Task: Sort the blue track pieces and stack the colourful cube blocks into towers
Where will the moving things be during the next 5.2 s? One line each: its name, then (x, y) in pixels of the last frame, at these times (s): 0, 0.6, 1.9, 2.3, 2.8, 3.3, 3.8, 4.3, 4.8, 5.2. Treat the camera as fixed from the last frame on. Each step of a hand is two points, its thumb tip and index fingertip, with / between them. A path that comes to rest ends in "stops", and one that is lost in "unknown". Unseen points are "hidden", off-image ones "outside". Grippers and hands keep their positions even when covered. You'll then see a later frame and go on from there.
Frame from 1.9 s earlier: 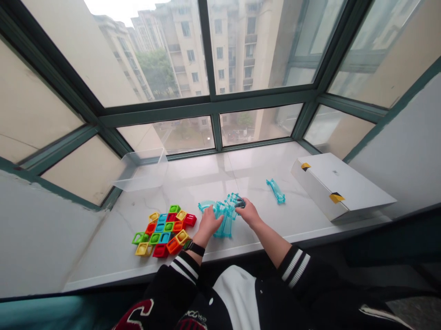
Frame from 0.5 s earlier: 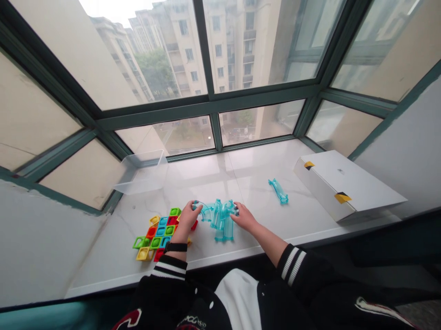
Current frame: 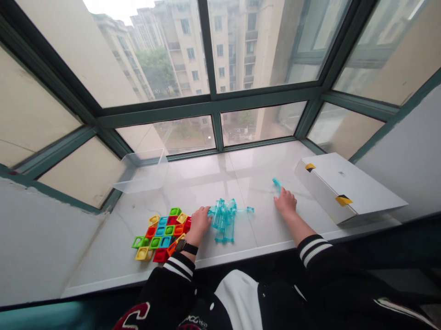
wavy translucent blue track piece: (278, 187) (241, 205) (224, 213) hidden hidden hidden hidden hidden hidden hidden
pile of translucent blue track pieces: (224, 219) (224, 219) (224, 219) (222, 220) (219, 218) (222, 218) (218, 221) (221, 220) (219, 220) (210, 223)
left hand: (210, 216)/(211, 208) (215, 210)/(214, 208) (220, 213)/(218, 219) (208, 207)/(212, 208) (198, 202)/(204, 202) (224, 212)/(222, 204) (212, 244)/(207, 231) (211, 235)/(208, 222) (209, 226)/(207, 215) (202, 229)/(201, 218)
right hand: (275, 196)/(281, 188) (242, 217)/(240, 206) (225, 216)/(228, 215) (231, 213)/(232, 216) (231, 214)/(229, 214) (230, 213)/(239, 202) (231, 217)/(235, 202) (238, 212)/(244, 200) (229, 216)/(233, 201) (218, 225)/(222, 207)

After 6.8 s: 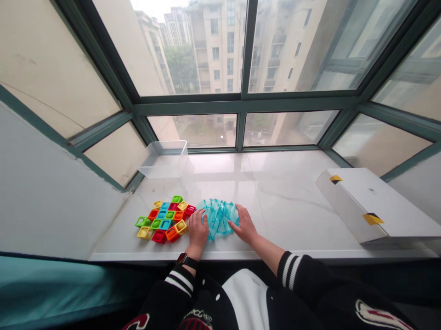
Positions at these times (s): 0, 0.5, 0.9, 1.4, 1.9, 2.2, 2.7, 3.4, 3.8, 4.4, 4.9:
pile of translucent blue track pieces: (217, 217) (216, 219) (216, 219) (216, 219) (216, 219) (216, 219) (215, 218) (225, 219) (236, 222) stops
left hand: (205, 216)/(205, 211) (200, 231)/(198, 221) (198, 232)/(198, 229) (192, 229)/(193, 237) (189, 229)/(191, 226) (201, 226)/(198, 218) (208, 220)/(204, 209) (218, 222)/(217, 214) (228, 222)/(227, 217) (224, 222)/(227, 219) (222, 223)/(225, 221)
right hand: (230, 221)/(233, 204) (236, 222)/(238, 204) (276, 240)/(272, 230) (278, 238)/(273, 231) (277, 239)/(272, 231) (275, 236)/(273, 226) (226, 232)/(225, 211) (236, 230)/(233, 212) (248, 233)/(245, 215) (249, 231)/(245, 216) (255, 232)/(253, 215)

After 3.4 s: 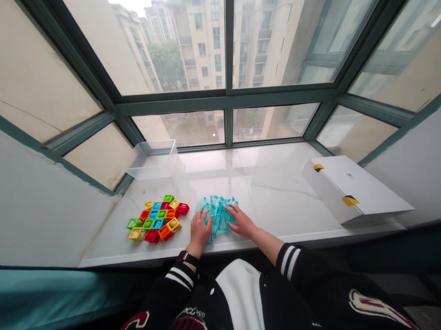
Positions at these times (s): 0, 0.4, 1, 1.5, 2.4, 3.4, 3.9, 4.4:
pile of translucent blue track pieces: (217, 214) (228, 215) stops
left hand: (210, 216)/(209, 209) (220, 216)/(220, 211) (216, 216)/(219, 213) (214, 217)/(217, 215) (212, 212)/(213, 213) (225, 220)/(227, 214) (226, 220)/(228, 214) (237, 219)/(235, 211)
right hand: (228, 223)/(224, 206) (240, 224)/(236, 208) (241, 223)/(236, 209) (246, 222)/(243, 207) (239, 218)/(235, 205) (240, 212)/(241, 204) (240, 210)/(243, 203) (240, 212)/(243, 198)

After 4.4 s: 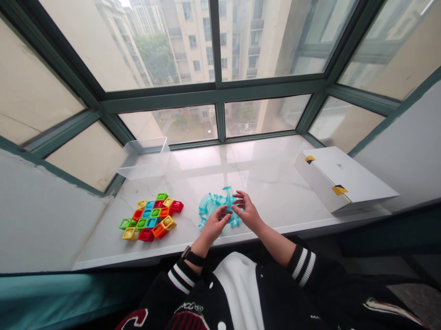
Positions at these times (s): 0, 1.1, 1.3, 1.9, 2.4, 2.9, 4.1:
wavy translucent blue track piece: (229, 200) (239, 195) (261, 188) (280, 184) stops
left hand: (231, 214)/(229, 206) (208, 203)/(210, 203) (192, 205)/(193, 206) (191, 217)/(191, 214) stops
right hand: (233, 207)/(236, 193) (247, 209)/(248, 199) (265, 200)/(268, 193) (280, 195)/(284, 190) (281, 194)/(285, 189) (281, 194)/(286, 190) (282, 201)/(285, 198)

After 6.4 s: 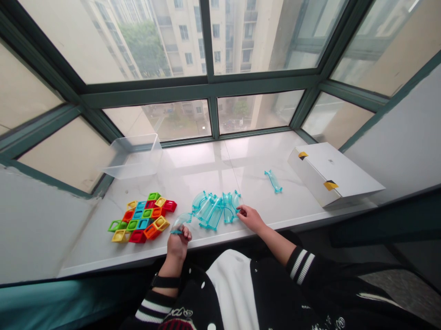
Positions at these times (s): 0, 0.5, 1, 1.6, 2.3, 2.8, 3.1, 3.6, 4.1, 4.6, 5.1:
curved translucent blue track piece: (181, 223) (175, 221) (183, 217) (225, 219) (236, 204) (259, 184) stops
left hand: (181, 224)/(180, 231) (175, 222)/(176, 230) (187, 220)/(184, 224) (222, 216)/(221, 217) (236, 216)/(235, 205) (262, 202)/(255, 191) (263, 198)/(253, 188) (264, 198)/(253, 185) (264, 199)/(253, 187) (263, 200)/(252, 188) (256, 196)/(253, 187)
right hand: (239, 214)/(236, 211) (240, 216)/(236, 213) (240, 213)/(238, 210) (228, 222)/(223, 217) (243, 210)/(239, 208) (263, 195)/(259, 193) (262, 194)/(258, 190) (264, 199)/(260, 190) stops

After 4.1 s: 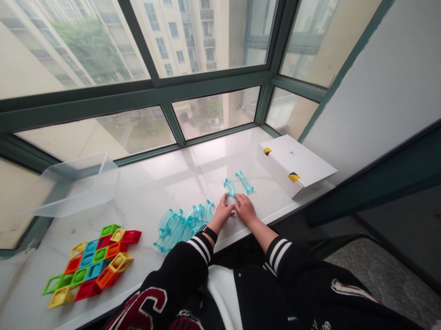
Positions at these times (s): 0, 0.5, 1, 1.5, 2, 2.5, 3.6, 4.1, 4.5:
left hand: (237, 205)/(226, 193) (236, 205)/(226, 194) (226, 206)/(223, 195) (160, 239)/(158, 231) (175, 248)/(169, 237) (175, 247)/(174, 240) (165, 243)/(168, 239) (161, 246)/(165, 241) (162, 246)/(164, 239)
right hand: (237, 203)/(232, 194) (238, 203)/(232, 194) (239, 203)/(233, 195) (234, 208)/(231, 205) (205, 233)/(199, 230) (208, 236)/(201, 227) (210, 234)/(202, 227) (210, 232)/(204, 222) (209, 233)/(205, 219)

